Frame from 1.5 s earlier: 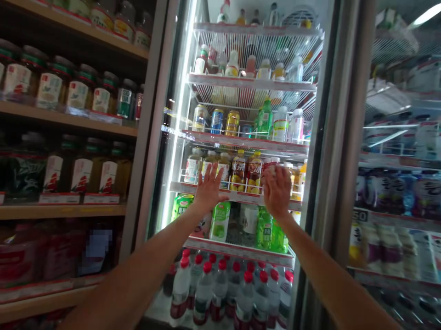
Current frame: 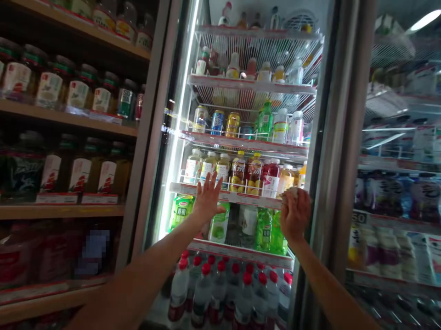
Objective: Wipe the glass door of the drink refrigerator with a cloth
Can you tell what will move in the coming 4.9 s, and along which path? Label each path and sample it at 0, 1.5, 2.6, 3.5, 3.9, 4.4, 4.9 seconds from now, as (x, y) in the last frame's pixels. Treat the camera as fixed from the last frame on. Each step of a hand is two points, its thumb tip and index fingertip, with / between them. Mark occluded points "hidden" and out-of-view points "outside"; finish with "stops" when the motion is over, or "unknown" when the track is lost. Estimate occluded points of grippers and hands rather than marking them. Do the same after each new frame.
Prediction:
small crumpled whitish cloth: (291, 194) (293, 210) (286, 219) (298, 234) (295, 200) (293, 191) (258, 174)
right hand: (283, 204)/(283, 193) (280, 219)/(281, 206) (276, 230)/(277, 216) (287, 242)/(289, 229) (280, 210)/(280, 197) (282, 202)/(282, 188) (250, 189)/(246, 178)

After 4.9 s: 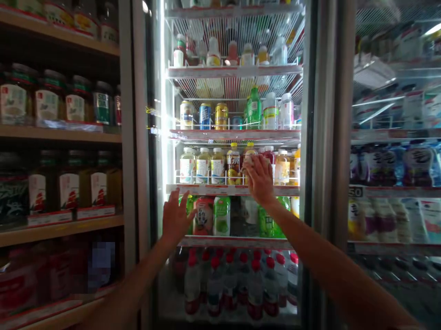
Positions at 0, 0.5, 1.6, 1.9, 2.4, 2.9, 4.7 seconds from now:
small crumpled whitish cloth: (252, 163) (226, 162) (169, 175) (167, 160) (214, 131) (250, 139) (275, 180)
left hand: (195, 209)/(189, 193) (185, 207)/(179, 192) (153, 207)/(148, 192) (149, 202)/(143, 187) (175, 181)/(168, 166) (209, 172)/(200, 152) (213, 188)/(205, 167)
right hand: (246, 180)/(240, 169) (223, 179)/(215, 169) (172, 184)/(162, 180) (166, 174)/(157, 170) (212, 144)/(204, 134) (249, 148)/(241, 139) (271, 195)/(267, 187)

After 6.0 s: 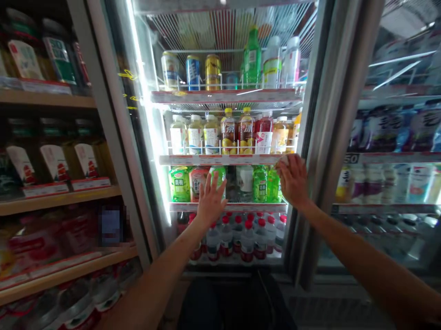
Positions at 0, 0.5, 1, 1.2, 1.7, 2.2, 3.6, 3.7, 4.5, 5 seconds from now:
small crumpled whitish cloth: (285, 164) (255, 174) (234, 181) (234, 166) (227, 158) (212, 167) (178, 178) (172, 170) (184, 175) (227, 144)
left hand: (225, 200)/(226, 181) (218, 202)/(219, 183) (208, 200)/(206, 182) (206, 195)/(203, 178) (201, 195)/(197, 177) (191, 196)/(187, 179) (165, 207)/(165, 190) (160, 207)/(160, 190) (154, 191)/(150, 174) (195, 172)/(189, 152)
right hand: (278, 181)/(274, 170) (255, 187)/(246, 178) (235, 188)/(225, 182) (231, 181)/(223, 173) (224, 176)/(215, 166) (211, 181)/(201, 173) (179, 185)/(167, 181) (174, 180)/(163, 175) (186, 182)/(174, 179) (224, 161)/(215, 153)

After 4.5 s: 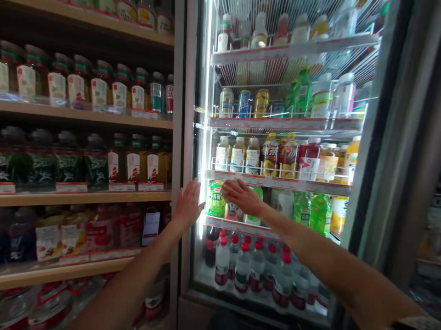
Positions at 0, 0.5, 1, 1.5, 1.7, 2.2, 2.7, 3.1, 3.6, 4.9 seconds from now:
small crumpled whitish cloth: (230, 190) (277, 165) (299, 168) (344, 178) (336, 204) (351, 174) (355, 154) (306, 163) (266, 146) (228, 150)
left hand: (201, 200)/(200, 184) (241, 188)/(238, 168) (259, 192)/(253, 170) (261, 191)/(252, 170) (261, 191)/(252, 171) (259, 193)/(252, 172) (258, 195)/(252, 173) (303, 182)/(300, 162) (266, 153)/(272, 139) (235, 150)/(231, 137)
right hand: (230, 196)/(221, 192) (272, 181)/(263, 172) (294, 183)/(287, 171) (336, 191)/(332, 179) (337, 206)/(327, 195) (344, 185)/(338, 173) (341, 164)/(344, 147) (320, 169)/(318, 149) (328, 172)/(331, 154) (323, 171)/(324, 157)

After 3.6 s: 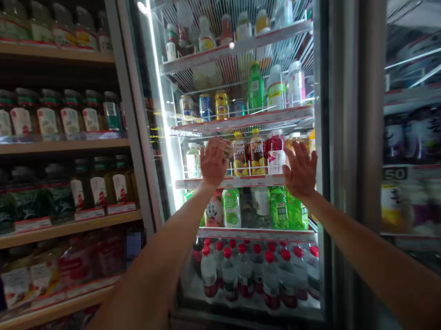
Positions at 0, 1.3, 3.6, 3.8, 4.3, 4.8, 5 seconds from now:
small crumpled whitish cloth: (222, 150) (186, 160) (192, 163) (182, 163) (198, 155) (211, 170) (191, 172)
left hand: (224, 157)/(227, 142) (193, 159)/(187, 146) (197, 167)/(191, 156) (190, 164)/(180, 155) (206, 162)/(200, 150) (216, 178)/(213, 165) (200, 174)/(191, 163)

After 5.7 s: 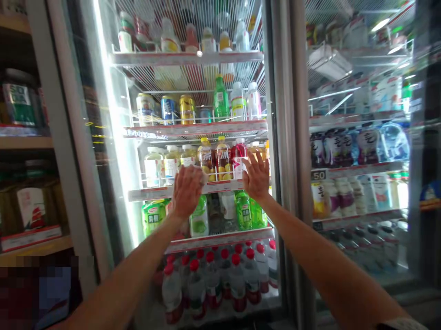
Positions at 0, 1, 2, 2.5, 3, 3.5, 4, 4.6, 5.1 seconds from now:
small crumpled whitish cloth: (195, 177) (214, 169) (146, 181) (157, 177) (130, 186) (143, 188) (147, 191) (146, 184) (164, 171)
left hand: (197, 185)/(196, 170) (215, 176)/(214, 161) (157, 185)/(145, 172) (176, 186)/(168, 170) (147, 189)/(128, 176) (160, 190)/(148, 176) (162, 195)/(150, 181) (162, 189)/(147, 176) (180, 180)/(172, 165)

